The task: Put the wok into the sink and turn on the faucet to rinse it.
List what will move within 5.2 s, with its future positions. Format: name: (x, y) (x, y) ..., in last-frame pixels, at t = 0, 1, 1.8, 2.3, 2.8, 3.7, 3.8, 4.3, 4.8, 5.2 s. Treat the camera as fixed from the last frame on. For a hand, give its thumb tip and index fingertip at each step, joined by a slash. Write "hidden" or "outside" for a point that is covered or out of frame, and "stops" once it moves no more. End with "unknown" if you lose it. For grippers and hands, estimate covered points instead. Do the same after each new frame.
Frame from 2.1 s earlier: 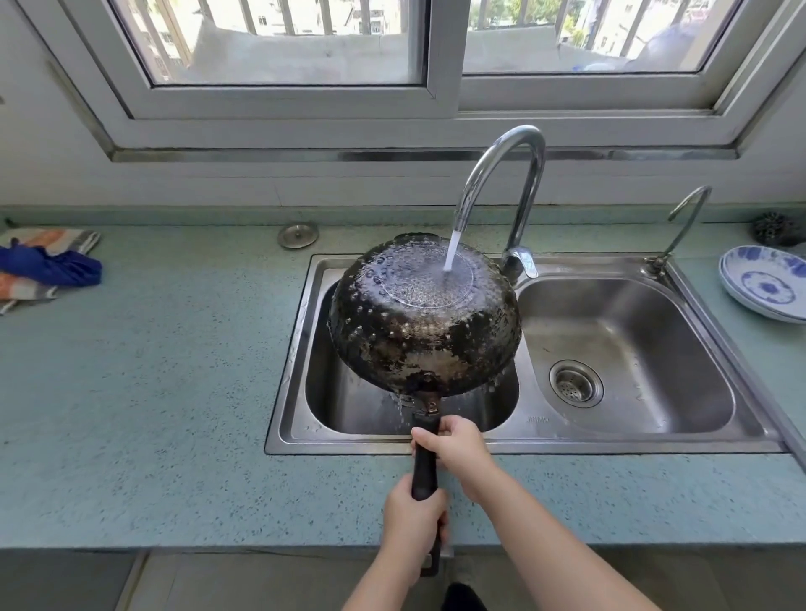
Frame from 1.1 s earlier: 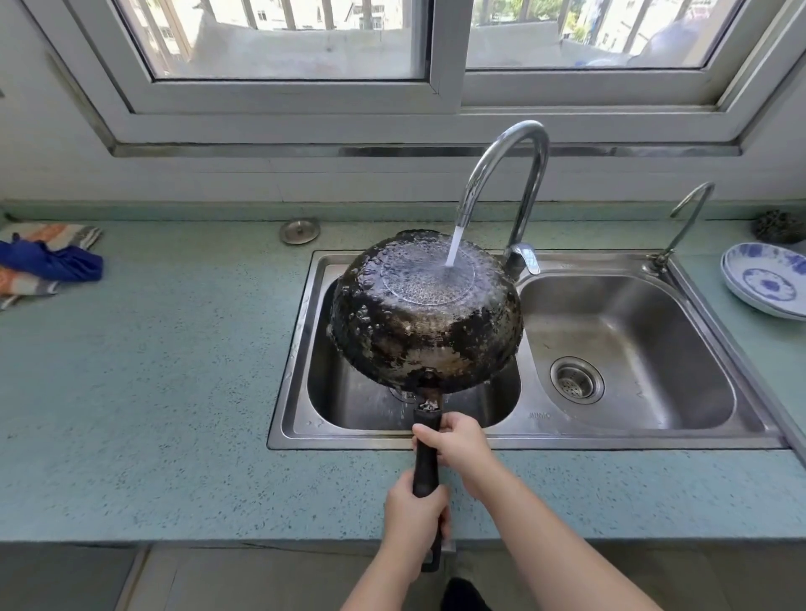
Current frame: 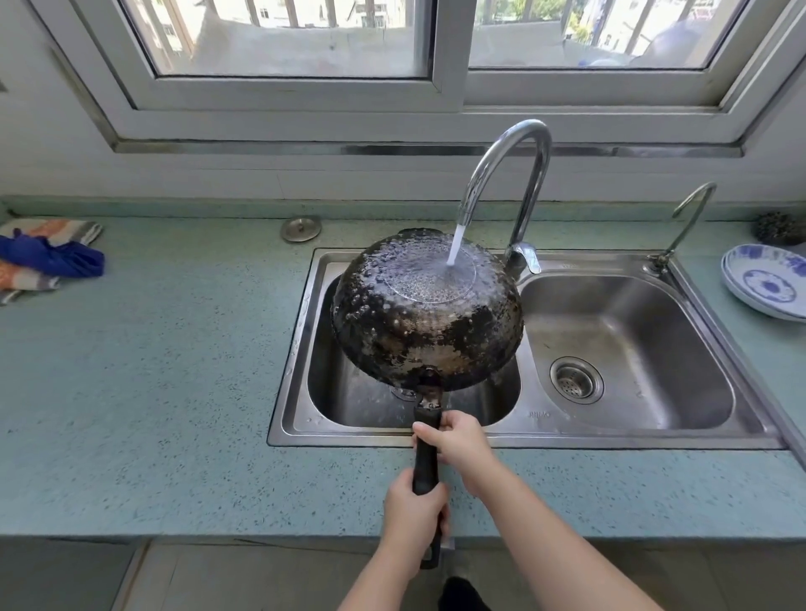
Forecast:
black wok with long handle: (427, 310) (426, 310) (393, 303) (403, 297) (430, 301) (421, 321) stops
left hand: (439, 493)/(437, 492) (439, 492)/(438, 490) (405, 474)/(404, 479) (405, 479)/(401, 471) (419, 487)/(407, 469) (426, 486)/(403, 471) (429, 483)/(404, 471) (438, 486)/(418, 477) (431, 479)/(412, 465) (459, 417)/(445, 391)
right hand: (410, 424)/(416, 428) (408, 424)/(417, 429) (388, 414)/(386, 418) (391, 410)/(383, 417) (408, 416)/(399, 426) (411, 426)/(396, 437) (412, 426)/(399, 439) (416, 431)/(418, 436) (421, 438)/(426, 435) (484, 377)/(484, 370)

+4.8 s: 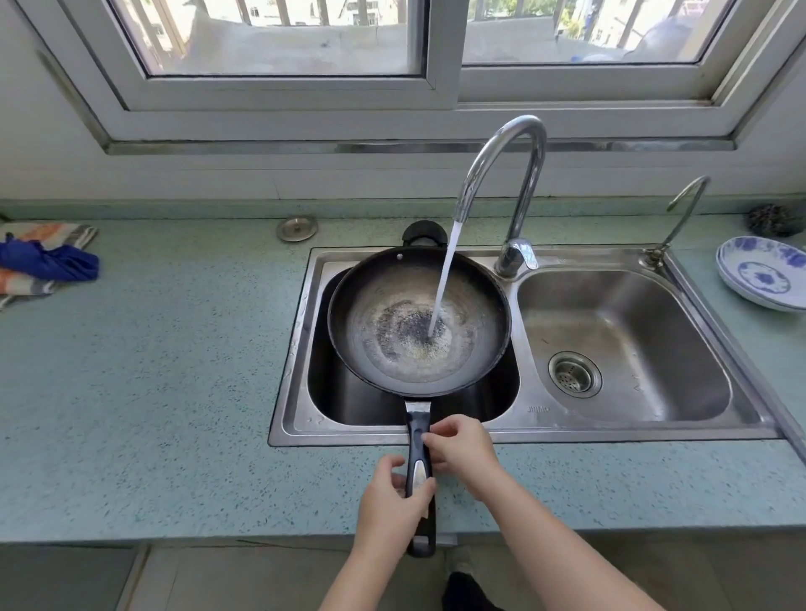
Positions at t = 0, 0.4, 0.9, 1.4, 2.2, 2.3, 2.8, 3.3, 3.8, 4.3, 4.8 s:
black wok with long handle: (419, 322) (419, 321) (419, 321) (419, 321) (419, 321) (419, 321) (419, 321) (419, 321) (430, 311) (430, 302) (427, 302)
left hand: (432, 476)/(414, 463) (460, 413)/(445, 388) (518, 358)/(509, 349) (517, 358)/(514, 346) (490, 379)/(487, 363) (477, 393)/(473, 377) (437, 479)/(417, 435) (438, 484)/(421, 457) (454, 481)/(434, 445) (449, 491)/(431, 443) (436, 489)/(426, 476)
right hand: (421, 436)/(426, 432) (483, 374)/(483, 366) (539, 305)/(545, 278) (532, 303)/(524, 274) (518, 343)/(524, 320) (517, 357)/(523, 336) (458, 437)/(457, 421) (415, 451)/(424, 455) (428, 444)/(423, 445) (428, 427)/(407, 429) (414, 424)/(404, 429)

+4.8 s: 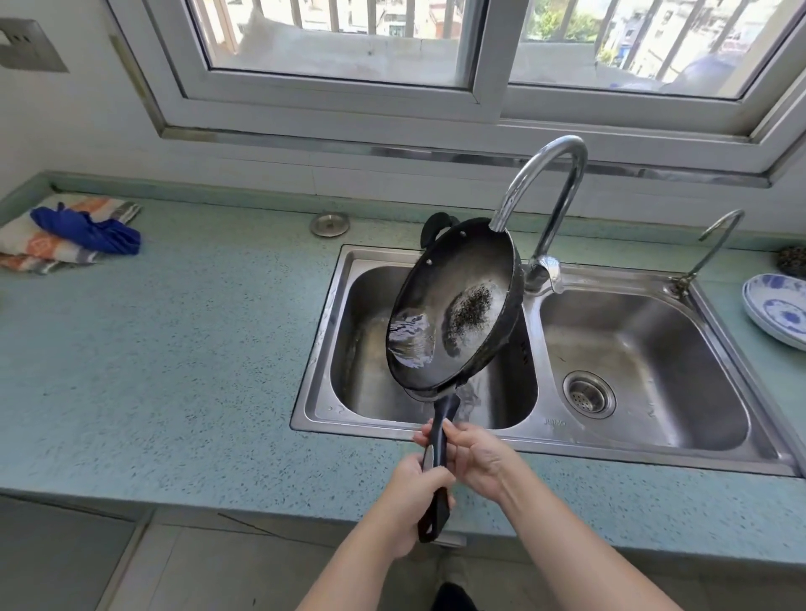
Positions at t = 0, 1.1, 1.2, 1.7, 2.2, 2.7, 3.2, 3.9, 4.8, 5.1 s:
black wok with long handle: (455, 306) (463, 302) (464, 303) (464, 304) (462, 306) (452, 309) (436, 304) stops
left hand: (454, 485)/(445, 472) (475, 481)/(481, 465) (477, 483)/(483, 469) (474, 484)/(479, 471) (467, 484)/(473, 474) (451, 487)/(457, 475) (443, 490)/(446, 480) (455, 490)/(450, 476) (451, 490)/(447, 481) (446, 494)/(444, 486)
right hand: (435, 422)/(425, 425) (458, 426)/(450, 430) (460, 427)/(453, 429) (458, 427)/(449, 433) (454, 428)/(444, 432) (437, 430)/(428, 435) (425, 431)/(420, 438) (424, 430)/(426, 435) (421, 435)/(425, 440) (420, 437)/(421, 444)

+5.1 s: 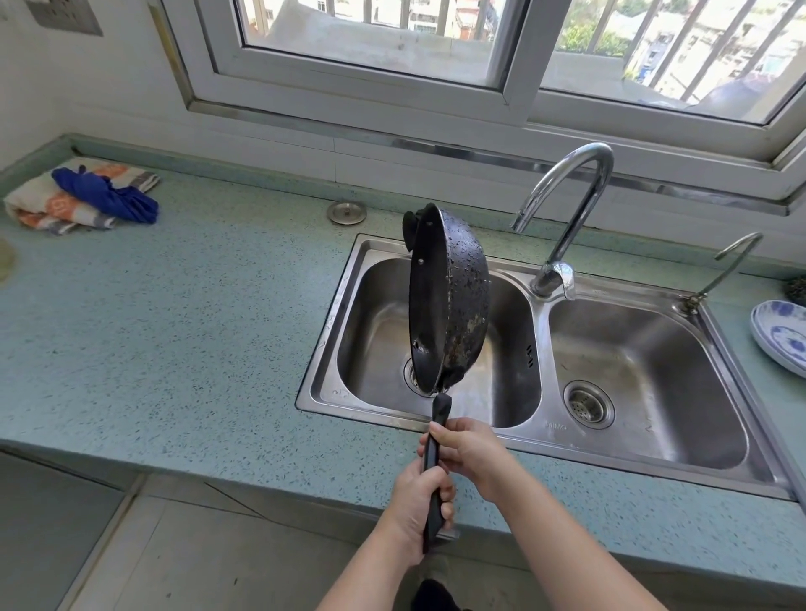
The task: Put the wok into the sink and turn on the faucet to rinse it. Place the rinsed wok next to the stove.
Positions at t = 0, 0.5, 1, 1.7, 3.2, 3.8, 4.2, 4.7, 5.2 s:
black wok with long handle: (447, 299) (442, 321) (439, 335) (444, 343) (439, 333) (221, 443) outside hidden hidden
left hand: (447, 484)/(446, 475) (450, 513)/(453, 496) (456, 509)/(458, 498) (471, 499)/(465, 497) (496, 516)/(491, 521) outside outside unknown
right hand: (425, 427)/(426, 433) (431, 448)/(423, 453) (439, 454)/(429, 463) (440, 461)/(436, 472) (440, 478)/(452, 481) outside outside unknown

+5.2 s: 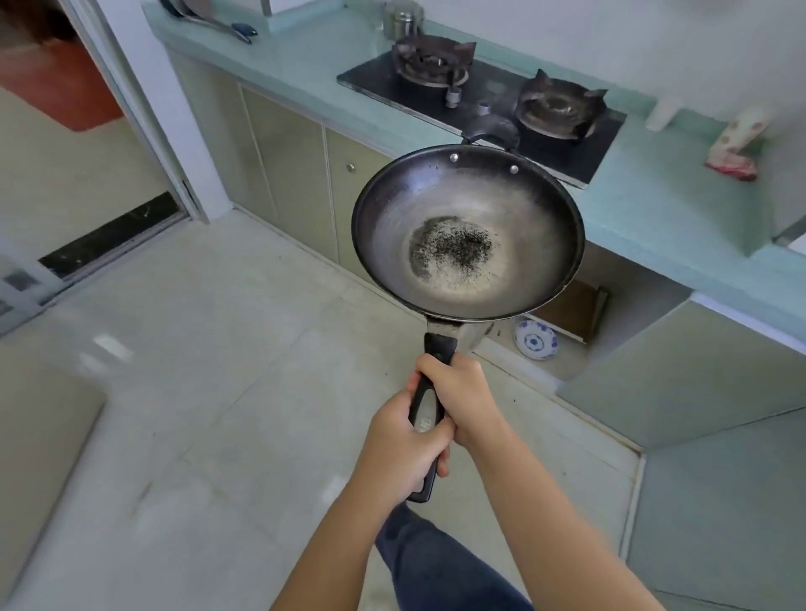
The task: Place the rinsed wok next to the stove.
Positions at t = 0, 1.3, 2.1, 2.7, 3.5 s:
black wok with long handle: (467, 233) (233, 1) outside outside outside
left hand: (450, 417)/(452, 405) (233, 103)/(231, 96) (258, 61)/(256, 50) (319, 49)/(319, 48) (357, 34)/(353, 37)
right hand: (418, 369)/(422, 378) (222, 89)/(214, 85) (249, 54)/(242, 47) (304, 45)/(302, 41) (329, 26)/(331, 33)

